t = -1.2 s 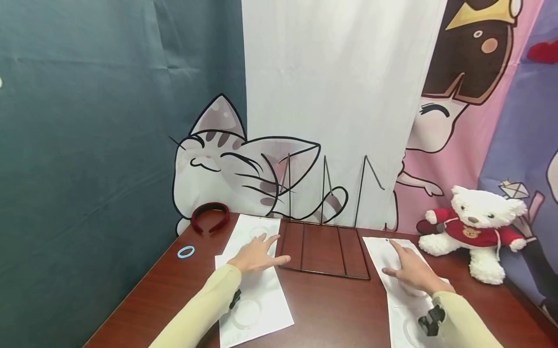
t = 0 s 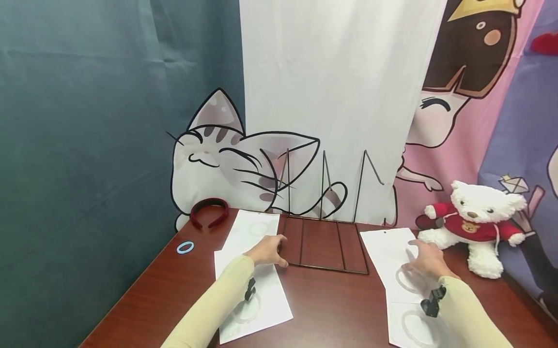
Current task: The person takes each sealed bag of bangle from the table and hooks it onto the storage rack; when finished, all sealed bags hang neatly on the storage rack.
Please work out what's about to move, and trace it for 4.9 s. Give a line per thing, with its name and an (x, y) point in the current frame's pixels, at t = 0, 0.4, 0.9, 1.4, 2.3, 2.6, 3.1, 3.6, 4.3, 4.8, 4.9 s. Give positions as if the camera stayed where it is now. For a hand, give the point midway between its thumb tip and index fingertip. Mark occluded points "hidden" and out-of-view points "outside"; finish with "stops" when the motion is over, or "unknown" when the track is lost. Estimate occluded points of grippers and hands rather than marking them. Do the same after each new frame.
white sealed bag with bangle: (398, 261) (400, 267) (405, 265) (400, 253) (388, 238) (388, 232) (387, 228) (377, 210) (364, 194) stops
right hand: (409, 258) (414, 266) (414, 255) (409, 244) (405, 234) (407, 226) (404, 219) (392, 205) (378, 185) stops

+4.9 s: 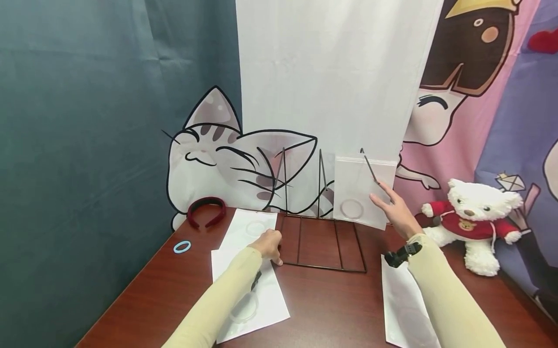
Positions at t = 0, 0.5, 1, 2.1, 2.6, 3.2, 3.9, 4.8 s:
white sealed bag with bangle: (407, 305) (407, 305) (407, 305) (407, 305) (416, 300) (416, 296) (393, 271) (378, 229)
right hand: (375, 188) (378, 197) (391, 226) (431, 277) (433, 281) (428, 268) (412, 235) (396, 198)

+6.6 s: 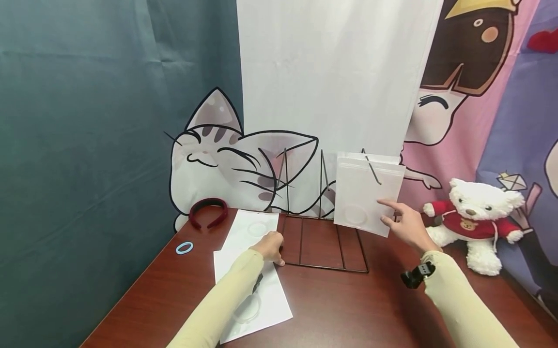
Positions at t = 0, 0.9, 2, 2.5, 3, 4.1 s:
white sealed bag with bangle: (260, 295) (260, 295) (260, 295) (260, 295) (260, 295) (252, 286)
left hand: (281, 258) (281, 258) (281, 258) (279, 253) (245, 244) (225, 250)
right hand: (381, 210) (365, 257) (360, 262) stops

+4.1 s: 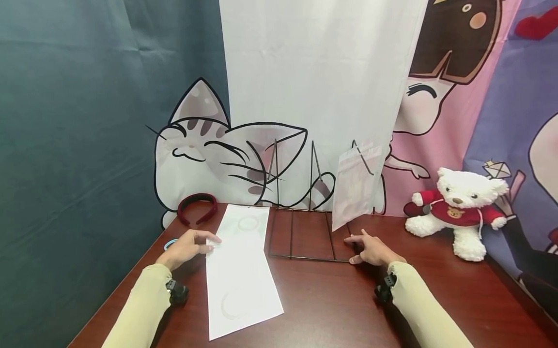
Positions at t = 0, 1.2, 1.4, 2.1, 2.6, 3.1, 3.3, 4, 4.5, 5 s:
white sealed bag with bangle: (240, 285) (263, 254) (271, 241) (308, 233) (317, 222) (315, 210) (314, 200) (315, 189) stops
left hand: (215, 247) (239, 219) (247, 214) (286, 198) (295, 186) (297, 178) (298, 175) (298, 168) (270, 182) (231, 221)

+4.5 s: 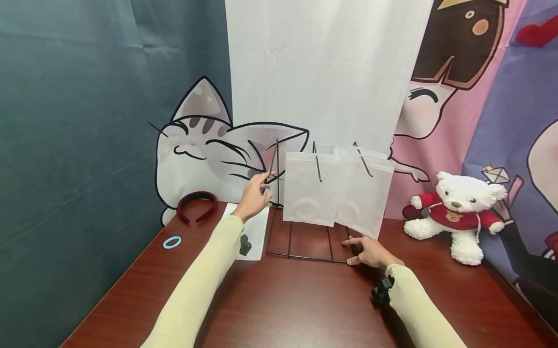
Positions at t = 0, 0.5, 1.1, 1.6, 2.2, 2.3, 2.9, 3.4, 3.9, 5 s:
white sealed bag with bangle: (248, 231) (248, 231) (243, 231) (237, 230) (232, 217) (232, 216) hidden hidden hidden (245, 194)
left hand: (272, 182) (231, 219) (225, 232) (221, 229) (219, 219) (219, 219) (230, 222) (225, 221) (225, 216) (240, 200)

